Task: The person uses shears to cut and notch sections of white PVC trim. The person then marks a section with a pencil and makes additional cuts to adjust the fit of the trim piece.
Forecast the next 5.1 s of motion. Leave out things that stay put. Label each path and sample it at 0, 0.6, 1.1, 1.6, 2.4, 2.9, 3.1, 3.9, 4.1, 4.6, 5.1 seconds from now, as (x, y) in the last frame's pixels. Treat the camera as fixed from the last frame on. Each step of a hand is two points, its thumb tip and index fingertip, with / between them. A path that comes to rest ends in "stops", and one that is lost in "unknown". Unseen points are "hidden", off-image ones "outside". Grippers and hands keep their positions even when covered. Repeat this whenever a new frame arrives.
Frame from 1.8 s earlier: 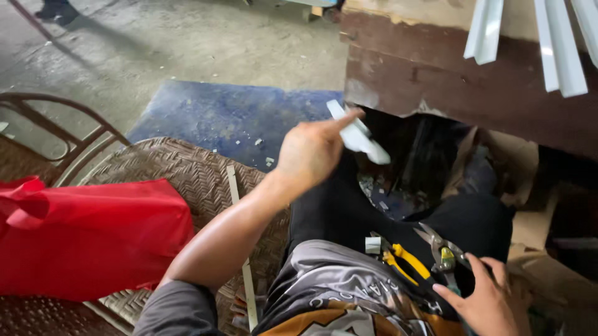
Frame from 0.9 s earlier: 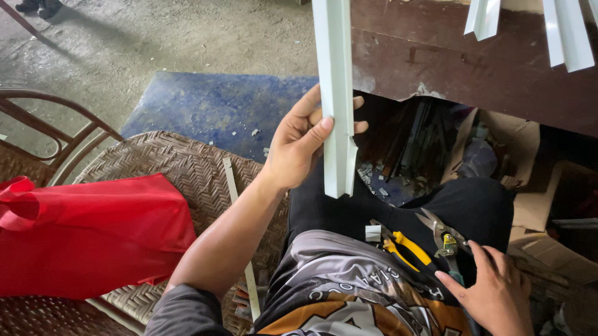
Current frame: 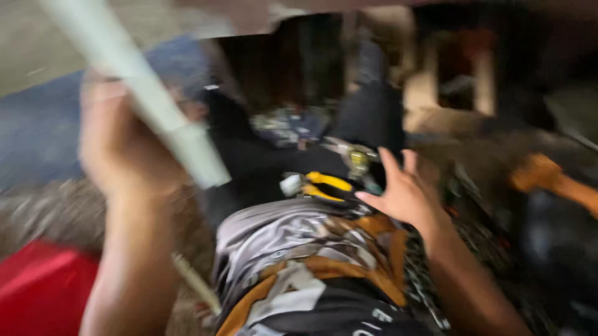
white PVC trim piece: (126, 65) (162, 115) (99, 77) (68, 67) (77, 27) (103, 40) (108, 42) (120, 49) (124, 52) (142, 60) (143, 65)
snips with blue and orange handles: hidden (463, 190) (463, 190) (500, 179) (286, 208) (288, 206) (285, 203) (288, 205) (284, 205) (282, 205) (275, 207)
snips with dark green handles: (360, 163) (430, 171) (394, 199) stops
left hand: (115, 90)/(116, 57) (171, 101)/(185, 90) (101, 55)/(138, 57) (68, 61)/(114, 66) outside outside outside outside/(102, 5) outside/(106, 9) outside/(129, 22) (104, 17)/(137, 24)
right hand: (360, 196)/(384, 147) (403, 192)/(444, 175) (465, 183)/(465, 186) (522, 179)/(516, 179) (300, 246)/(283, 219) (302, 244)/(284, 211) (300, 244)/(278, 209) (298, 240)/(287, 223) (296, 240)/(285, 220) (294, 242)/(277, 206) (291, 240)/(266, 208)

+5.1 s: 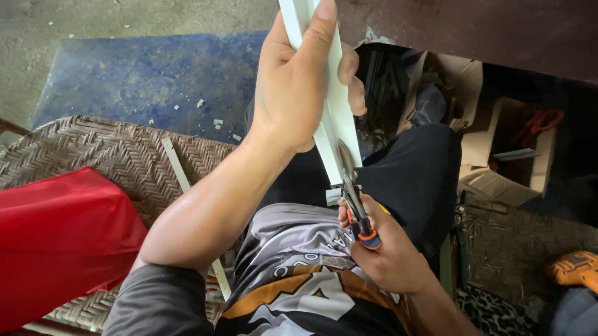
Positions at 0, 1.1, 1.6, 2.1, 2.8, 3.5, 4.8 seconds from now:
white PVC trim piece: (324, 54) (324, 65) (330, 65) (327, 64) (330, 70) (322, 74) (318, 75)
left hand: (326, 10)/(334, 21) (325, 25)/(333, 35) (330, 23)/(339, 33) (327, 28)/(334, 37) (338, 41)/(343, 44) (328, 47)/(332, 61) (326, 56)/(337, 64)
right hand: (352, 243)/(339, 207) (356, 243)/(341, 217) (354, 237)/(351, 224) (354, 247)/(343, 207) (361, 248)/(343, 212) (352, 240)/(339, 208) (347, 245)/(338, 215)

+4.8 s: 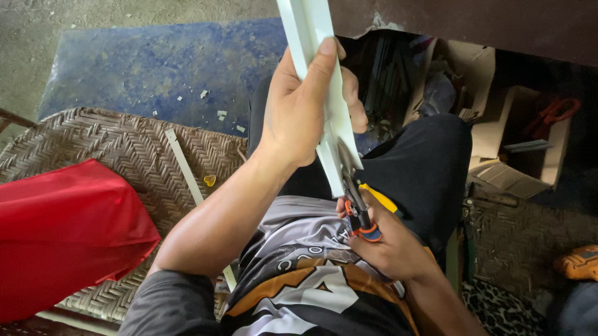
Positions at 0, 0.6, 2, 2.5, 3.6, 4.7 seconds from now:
white PVC trim piece: (320, 65) (409, 57) (418, 104) (417, 99) (322, 34) (328, 50)
snips with blue and orange handles: (356, 205) (366, 228) (359, 223) (360, 222) (387, 226) (365, 213)
left hand: (328, 44)/(340, 53) (385, 83)/(407, 80) (406, 117)/(416, 113) (406, 116)/(412, 113) outside (303, 21)/(322, 1)
right hand: (351, 240)/(342, 209) (366, 264)/(354, 227) (361, 266)/(342, 223) (356, 258)/(346, 225) (373, 262)/(363, 228) (355, 252)/(350, 228)

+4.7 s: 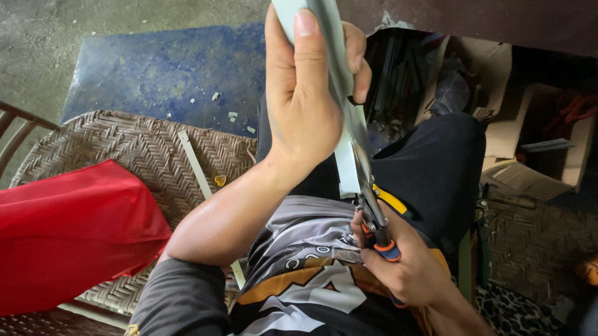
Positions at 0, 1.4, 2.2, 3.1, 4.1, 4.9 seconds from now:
white PVC trim piece: (329, 51) (327, 56) (287, 29) (322, 26) (332, 34) (356, 32)
snips with blue and orange handles: (373, 215) (373, 209) (371, 201) (395, 181) (421, 233) (372, 208)
left hand: (302, 23)/(321, 2) (309, 32)/(329, 30) (308, 39)/(310, 43) (341, 44)/(332, 46) (328, 26)/outside (346, 37)/outside
right hand: (364, 255)/(358, 230) (367, 249)/(354, 227) (360, 234)/(382, 186) (398, 193)/(412, 167) (403, 257)/(398, 239) (370, 252)/(352, 218)

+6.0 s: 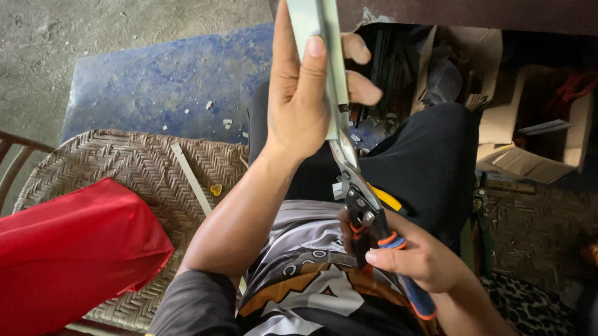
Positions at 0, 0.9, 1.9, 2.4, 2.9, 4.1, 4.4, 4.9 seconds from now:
white PVC trim piece: (320, 37) (292, 53) (301, 56) (308, 68) (303, 73) (380, 90) (383, 92) (300, 43)
snips with blue and orange handles: (364, 207) (408, 211) (363, 212) (357, 211) (360, 216) (364, 228) (361, 227) (420, 201)
left hand: (310, 45)/outside (264, 39)/(299, 26) (293, 10)/(318, 2) (296, 24)/(318, 27) (284, 22)/(314, 20) (371, 57)/(406, 62) (382, 60)/(411, 73) (298, 15)/(307, 10)
right hand: (374, 257)/(346, 221) (385, 245)/(378, 217) (351, 245)/(348, 205) (345, 238)/(337, 208) (350, 243)/(351, 197) (368, 260)/(349, 219) (359, 256)/(348, 214) (395, 230)/(393, 201)

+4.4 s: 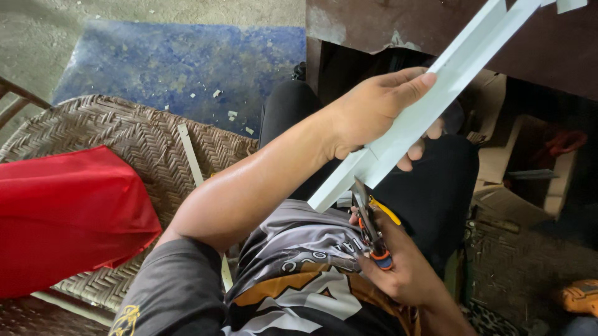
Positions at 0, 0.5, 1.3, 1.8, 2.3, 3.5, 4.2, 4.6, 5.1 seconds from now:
white PVC trim piece: (425, 105) (355, 42) (342, 76) (346, 94) (341, 110) (315, 72) (341, 50) (343, 54) (338, 50)
snips with blue and orange handles: (370, 231) (432, 214) (398, 187) (393, 195) (402, 196) (429, 212) (402, 228) (396, 229) (427, 229)
left hand: (435, 74)/(453, 91) (361, 15)/(369, 13) (361, 75)/(344, 40) (363, 94)/(354, 64) (369, 107)/(354, 106) (319, 50)/(334, 47) (307, 28)/outside (308, 26)/outside (296, 12)/outside
right hand: (362, 260)/(357, 218) (403, 239)/(404, 211) (374, 213)/(380, 172) (371, 225)/(375, 181) (375, 225)/(382, 182) (509, 233)/(538, 228) (473, 247)/(494, 224) (410, 254)/(441, 208) (442, 267)/(438, 227)

